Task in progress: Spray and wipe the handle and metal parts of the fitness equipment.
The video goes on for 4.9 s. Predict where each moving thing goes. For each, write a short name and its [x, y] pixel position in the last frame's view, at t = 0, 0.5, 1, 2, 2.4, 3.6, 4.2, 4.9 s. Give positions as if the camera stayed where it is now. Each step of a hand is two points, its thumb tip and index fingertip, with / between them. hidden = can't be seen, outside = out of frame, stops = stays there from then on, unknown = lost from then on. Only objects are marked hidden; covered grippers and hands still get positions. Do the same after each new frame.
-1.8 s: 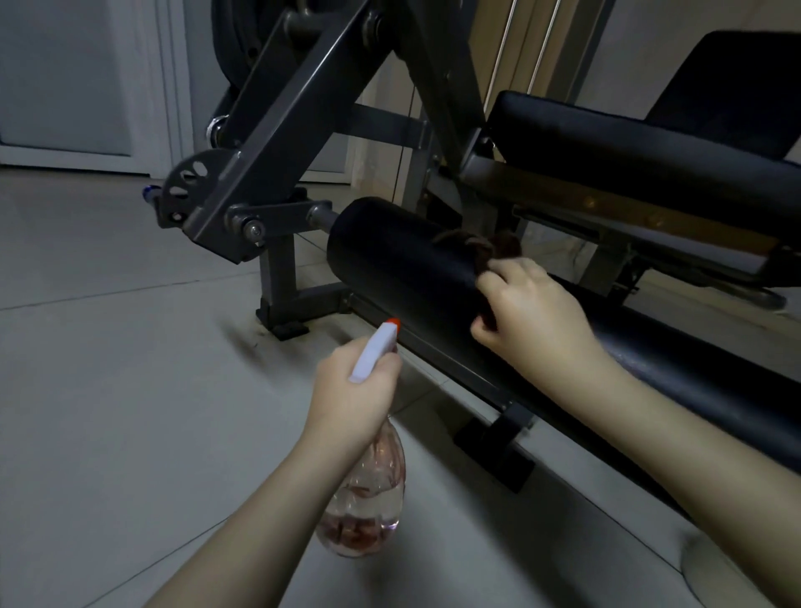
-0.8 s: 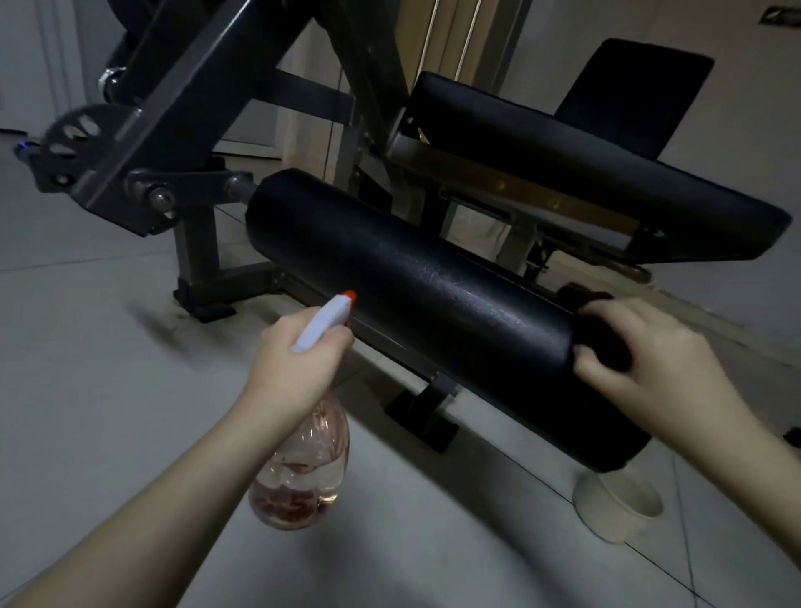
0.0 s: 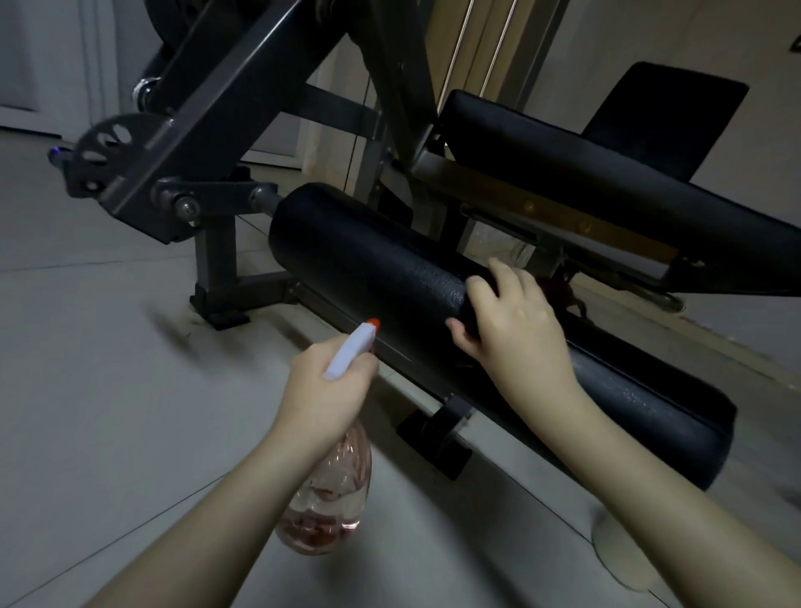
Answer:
clear pink spray bottle: [333, 456] [324, 443] [294, 448] [249, 420] [304, 417] outside hidden outside
dark brown cloth: [513, 301] [402, 235] [338, 200] [302, 185] [311, 209] [346, 64] outside outside
left hand: [363, 352]/[361, 365] [345, 344]/[341, 361] [307, 361]/[306, 374] [266, 333]/[261, 360] [310, 341]/[313, 346] outside outside outside
right hand: [462, 332]/[484, 300] [358, 242]/[373, 221] [293, 200]/[308, 181] [276, 186]/[284, 163] [289, 216]/[303, 193] outside/[354, 84] outside outside

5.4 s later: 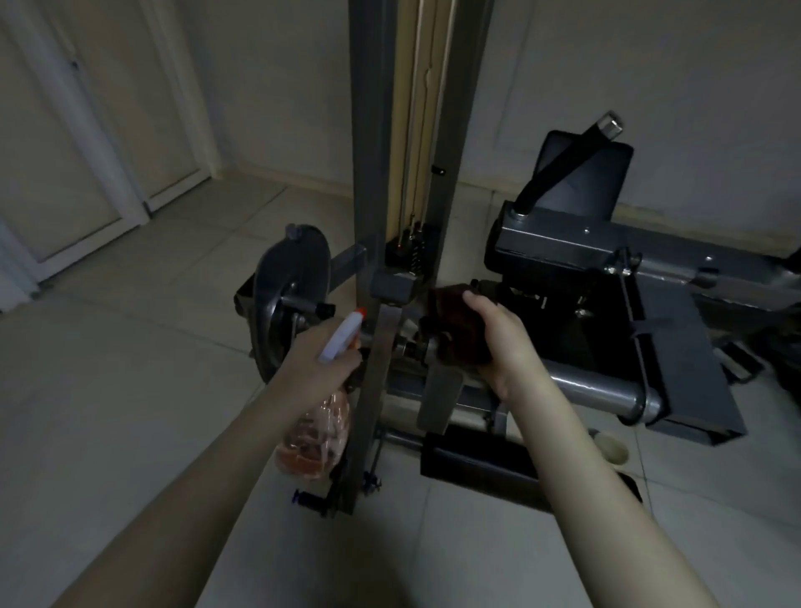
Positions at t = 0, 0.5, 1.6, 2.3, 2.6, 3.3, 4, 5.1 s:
clear pink spray bottle: [322, 407] [371, 315] [424, 287] [429, 297] [430, 280] [428, 289] [426, 294] [425, 297]
dark brown cloth: [457, 326] [486, 289] [484, 282] [480, 281] [493, 243] [487, 239] [479, 247] [503, 284]
left hand: [360, 342]/[369, 330] [427, 261]/[428, 270] [463, 232]/[471, 236] [470, 241]/[477, 250] [460, 235]/[463, 243] [444, 245]/[446, 262] [446, 253]/[446, 267] [443, 255]/[444, 268]
right hand: [462, 294]/[453, 298] [494, 268]/[492, 272] [488, 263]/[493, 260] [479, 270]/[487, 264] [480, 240]/[494, 226] [476, 283]/[482, 272] [473, 272]/[472, 259] [494, 304]/[491, 290]

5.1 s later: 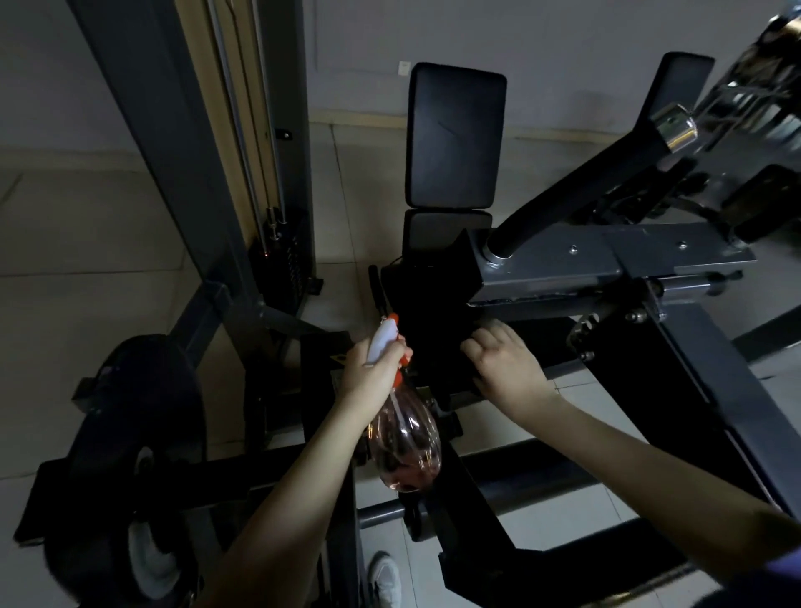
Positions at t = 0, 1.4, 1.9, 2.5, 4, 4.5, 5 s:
clear pink spray bottle: [400, 417] [425, 434] [411, 427] [404, 432] [404, 434] [401, 435] [420, 420]
dark brown cloth: [482, 341] [548, 359] [556, 313] [549, 316] hidden [469, 338] [554, 309]
left hand: [402, 340]/[405, 352] [457, 360]/[447, 378] [432, 351]/[428, 368] [429, 359]/[423, 375] [423, 361]/[418, 378] [419, 363]/[418, 381] [447, 350]/[442, 367]
right hand: [481, 373]/[469, 353] [562, 339]/[539, 331] [582, 295]/[564, 282] [569, 305]/[549, 290] unknown

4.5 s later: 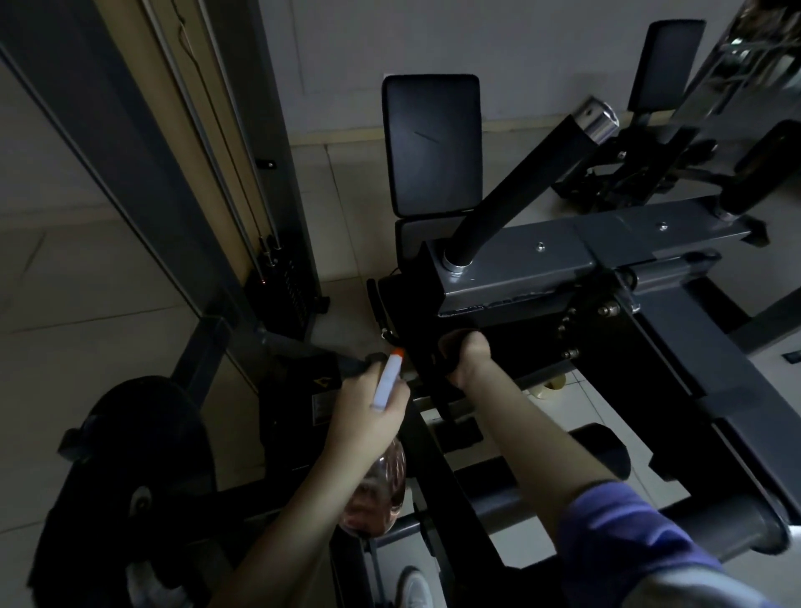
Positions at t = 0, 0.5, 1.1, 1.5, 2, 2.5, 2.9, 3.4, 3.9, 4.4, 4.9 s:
clear pink spray bottle: [379, 456] [395, 439] [407, 425] [404, 431] [397, 436] [402, 438] [401, 433] [405, 444] [406, 483] [362, 555] outside
dark brown cloth: [454, 347] [532, 310] [522, 313] [493, 320] [484, 328] [477, 336] [463, 361] [511, 330] [450, 347] [406, 412] [302, 497]
left hand: [394, 381]/[392, 400] [418, 366]/[414, 384] [428, 357]/[420, 372] [422, 363]/[419, 379] [415, 365]/[410, 382] [420, 370]/[416, 382] [422, 365]/[413, 381] [421, 379]/[421, 393] [423, 409]/[424, 425] [373, 458]/[376, 466] [254, 576]/[262, 574]
right hand: [439, 346]/[429, 315] [540, 303]/[556, 307] [514, 308]/[544, 291] [487, 304]/[507, 316] [492, 298]/[465, 308] [459, 314]/[447, 325] [462, 338]/[458, 336] [525, 313]/[509, 314] [463, 326]/[443, 321] [396, 390]/[389, 394] [280, 489]/[285, 433]

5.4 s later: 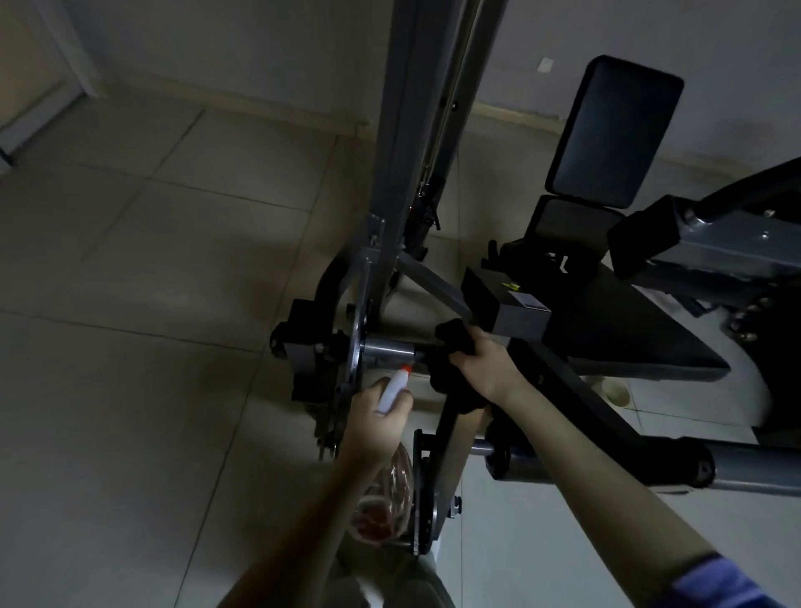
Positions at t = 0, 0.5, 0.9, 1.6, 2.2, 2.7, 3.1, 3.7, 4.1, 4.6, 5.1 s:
clear pink spray bottle: [384, 470] [382, 484] [383, 490] [395, 496] [393, 498] [387, 497] [387, 498] [389, 505] [388, 503] stops
dark brown cloth: [456, 366] [446, 354] [412, 363] [400, 361] [410, 349] [393, 356] [391, 351] [432, 362] [412, 355] [451, 354] [391, 338]
left hand: [402, 392]/[403, 408] [386, 398]/[393, 428] [382, 405]/[388, 426] [390, 414]/[396, 430] [392, 414]/[398, 428] [393, 412]/[392, 432] [389, 421]/[392, 435] [394, 421]/[397, 438] [391, 423]/[395, 439] [393, 415]/[399, 436] [392, 415]/[395, 431]
right hand: [454, 354]/[456, 330] [445, 343]/[450, 326] [401, 355]/[413, 334] [399, 348]/[405, 335] [418, 324]/[421, 329] [392, 339]/[394, 324] [379, 347]/[390, 332] [430, 347]/[430, 339] [424, 334]/[419, 332] [471, 328]/[469, 328] [388, 322]/[395, 326]

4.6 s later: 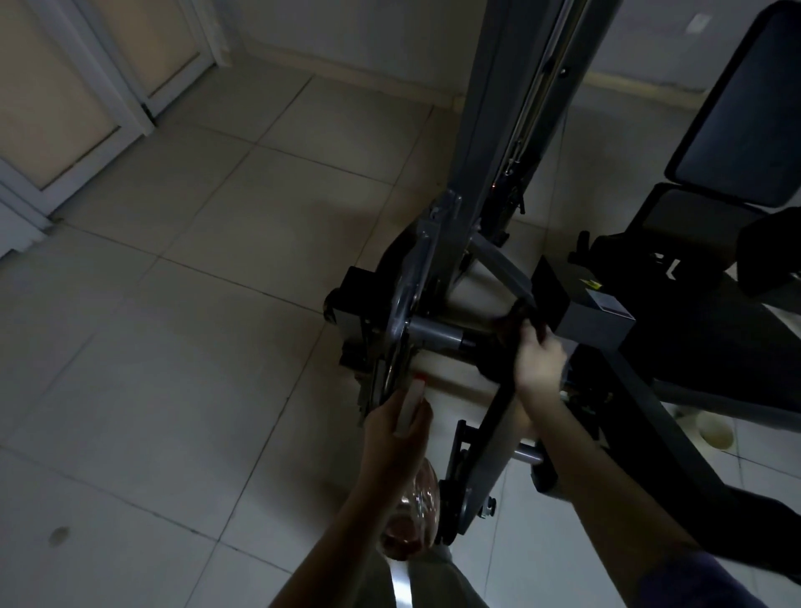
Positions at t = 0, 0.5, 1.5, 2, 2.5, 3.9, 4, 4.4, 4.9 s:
clear pink spray bottle: [408, 484] [405, 483] [398, 509] [403, 543] outside outside outside outside outside
dark brown cloth: [504, 349] [440, 320] [474, 359] [488, 479] [467, 530] [432, 518] [426, 520] [404, 520] [410, 526]
left hand: [425, 401]/[428, 423] [423, 401]/[424, 417] [424, 430]/[424, 452] [435, 471]/[435, 489] [430, 539]/[439, 542] [401, 570]/[404, 572] [399, 570]/[400, 578] [392, 578]/[393, 583] [392, 579]/[392, 588]
right hand: [531, 324]/[530, 324] [438, 303]/[447, 309] [480, 360]/[484, 331] [479, 445]/[488, 445] [465, 505]/[471, 497] [427, 513]/[434, 491] [421, 517]/[428, 491] [401, 530]/[412, 501] [421, 530]/[419, 510]

